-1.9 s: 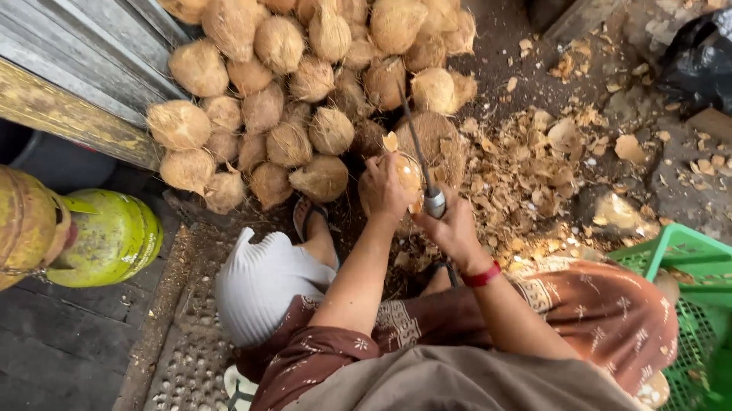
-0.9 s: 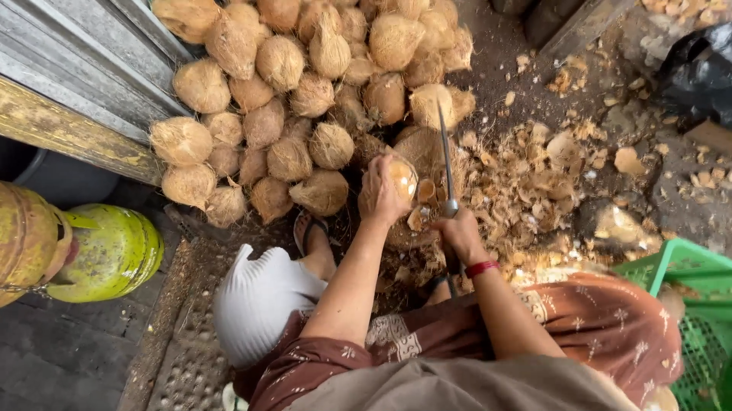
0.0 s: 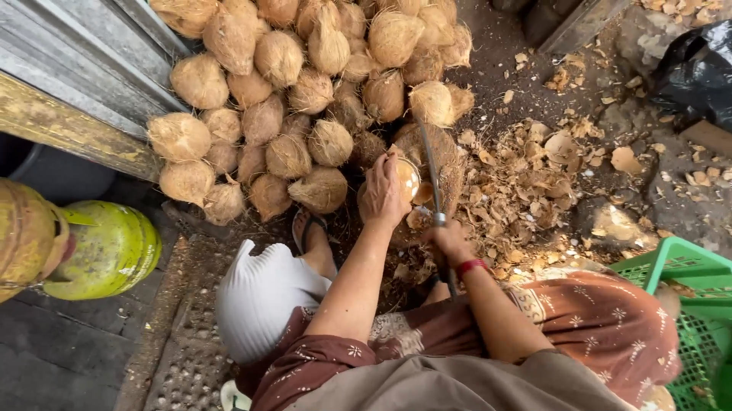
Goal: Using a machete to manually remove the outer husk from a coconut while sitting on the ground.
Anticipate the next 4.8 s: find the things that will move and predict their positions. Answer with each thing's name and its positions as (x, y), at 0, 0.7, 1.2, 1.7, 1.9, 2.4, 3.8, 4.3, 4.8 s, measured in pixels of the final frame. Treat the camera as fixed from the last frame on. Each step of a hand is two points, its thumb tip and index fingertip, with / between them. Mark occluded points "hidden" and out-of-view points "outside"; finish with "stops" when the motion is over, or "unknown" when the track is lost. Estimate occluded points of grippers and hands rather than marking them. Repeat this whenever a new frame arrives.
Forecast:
curved machete: (436, 194) (424, 192) (451, 172) (432, 186) (426, 193) (421, 181) (455, 168) (443, 163) (436, 190)
partly shelled coconut: (397, 180) (398, 183) (401, 187) (391, 172) (394, 177) (392, 170) (403, 166) (402, 162) (403, 170)
left hand: (400, 200)/(397, 154) (421, 208)/(398, 160) (421, 207)/(395, 159) (406, 196)/(378, 155) (404, 196)/(381, 152) (410, 200)/(393, 157) (406, 189)/(398, 147) (411, 186)/(402, 145) (408, 192)/(401, 141)
right hand: (415, 238)/(420, 238) (425, 224)/(429, 220) (430, 211)/(438, 200) (423, 236)/(428, 230) (421, 233)/(426, 227) (414, 229)/(422, 222) (432, 213)/(437, 204) (429, 210)/(433, 205) (426, 232)/(428, 231)

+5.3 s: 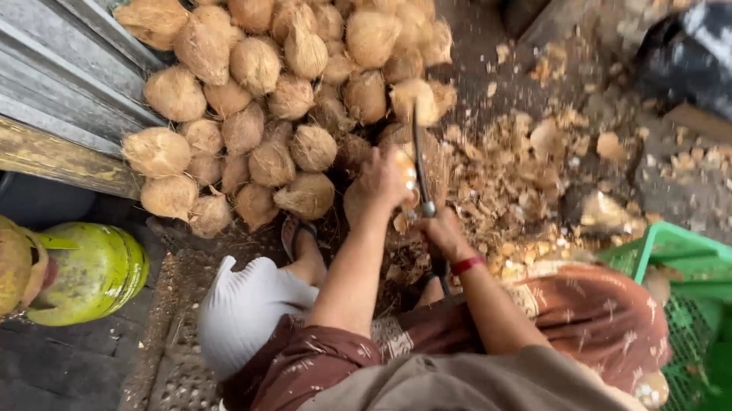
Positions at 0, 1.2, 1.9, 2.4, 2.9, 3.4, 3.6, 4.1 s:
curved machete: (422, 183) (394, 182) (406, 196) (410, 195) (415, 188) (423, 190) (424, 190) (395, 183)
partly shelled coconut: (395, 175) (388, 173) (376, 179) (377, 182) (389, 179) (386, 179) (375, 187) (375, 183)
left hand: (407, 199)/(396, 153) (396, 199)/(367, 162) (390, 198)/(361, 157) (388, 207)/(367, 164) (399, 195)/(381, 153) (390, 197)/(380, 155) (380, 203)/(364, 160) (381, 178)/(369, 159)
right hand: (412, 232)/(415, 228) (409, 227)/(408, 216) (403, 240)/(409, 229) (403, 237)/(406, 234) (409, 230)/(411, 224) (412, 232)/(415, 227) (411, 234)/(417, 225) (394, 217)/(398, 213)

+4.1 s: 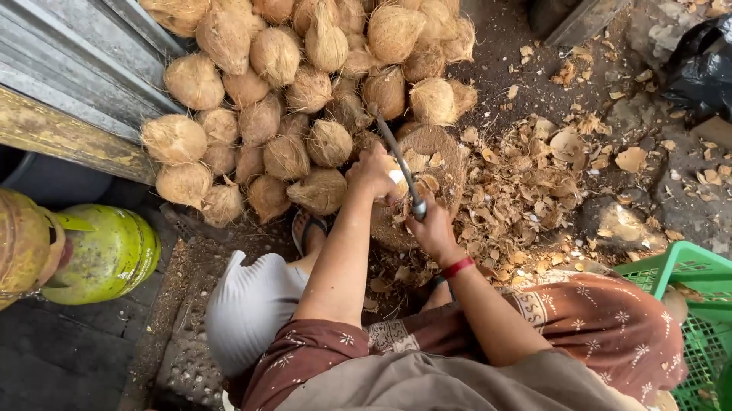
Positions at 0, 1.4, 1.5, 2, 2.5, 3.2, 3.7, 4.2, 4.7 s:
curved machete: (408, 179) (397, 175) (406, 183) (413, 184) (418, 193) (422, 174) (422, 179) (433, 187) (433, 187)
left hand: (395, 174)/(383, 154) (404, 194)/(392, 156) (403, 189)/(394, 151) (409, 197)/(395, 155) (402, 200)/(389, 155) (398, 193)/(382, 154) (404, 199)/(382, 161) (397, 195)/(377, 160) (399, 198)/(373, 164)
right hand: (405, 214)/(410, 210) (404, 214)/(409, 208) (411, 213)/(415, 209) (412, 220)/(416, 214) (406, 231)/(409, 225) (411, 205)/(418, 195) (410, 212)/(415, 205) stops

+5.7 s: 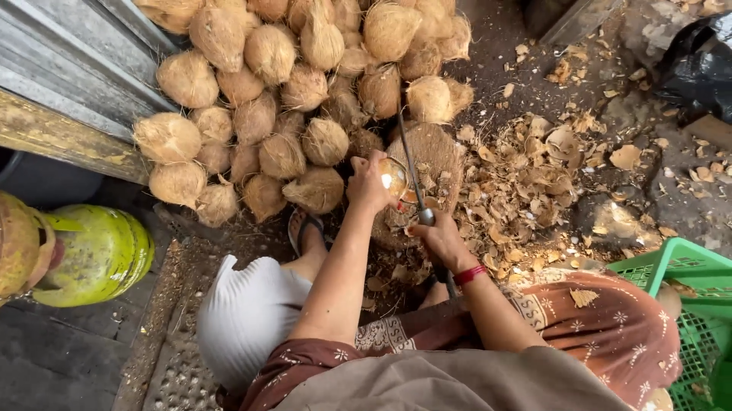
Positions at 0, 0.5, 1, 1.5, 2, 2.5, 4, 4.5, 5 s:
curved machete: (416, 188) (418, 186) (420, 194) (409, 191) (415, 187) (410, 197) (415, 193) (405, 188) (399, 188)

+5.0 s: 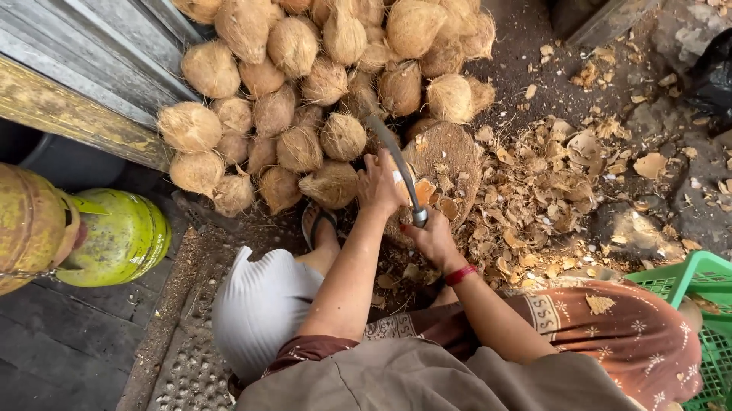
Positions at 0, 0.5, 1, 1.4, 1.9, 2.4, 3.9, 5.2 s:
curved machete: (409, 186) (416, 189) (424, 206) (441, 216) (460, 253) (464, 263) (418, 269) (443, 244)
partly shelled coconut: (391, 180) (392, 179) (374, 175) (356, 190) (365, 228) (376, 243) (405, 254) (401, 247)
left hand: (403, 197)/(389, 154) (402, 197)/(386, 155) (390, 197)/(356, 156) (372, 188)/(333, 170) (320, 220)/(371, 207) (327, 224)/(372, 209) (413, 266)/(401, 229) (410, 249)/(395, 197)
right hand: (404, 229)/(413, 227) (411, 229)/(417, 227) (415, 250)/(421, 246) (435, 254)/(443, 249) (449, 280)/(450, 260) (456, 299)/(461, 259) (402, 297)/(443, 223) (430, 261)/(445, 219)

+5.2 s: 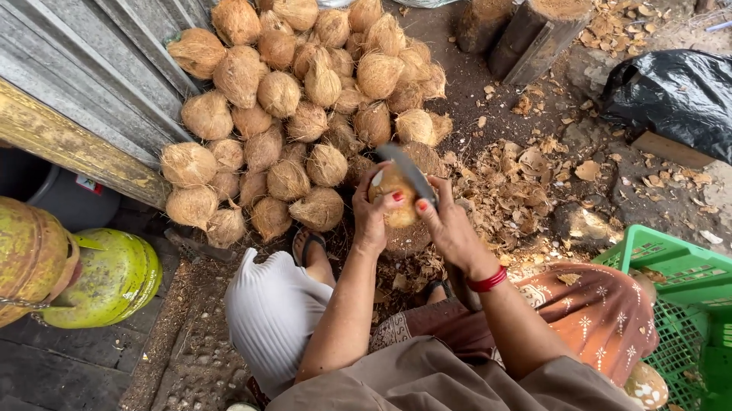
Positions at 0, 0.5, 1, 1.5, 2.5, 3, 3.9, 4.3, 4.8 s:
curved machete: (426, 192) (420, 194) (435, 211) (399, 197) (410, 196) (437, 224) (420, 211) (437, 199) (406, 202)
partly shelled coconut: (396, 195) (396, 194) (398, 183) (388, 177) (388, 184) (390, 185) (387, 187) (402, 181) (389, 185)
left hand: (404, 192)/(388, 163) (404, 192)/(388, 165) (364, 168)/(385, 166) (370, 164)/(366, 173) (354, 177)/(372, 174) (357, 168)/(382, 169) (359, 171)/(376, 167) (371, 159)/(389, 157) (353, 171)/(379, 169)
right hand: (418, 198)/(425, 179) (412, 198)/(419, 185) (435, 191)/(416, 194) (387, 204)/(419, 171) (399, 200)/(413, 178) (423, 187)/(420, 169) (417, 173)/(411, 172) (441, 184)/(422, 226) (399, 209)/(419, 174)

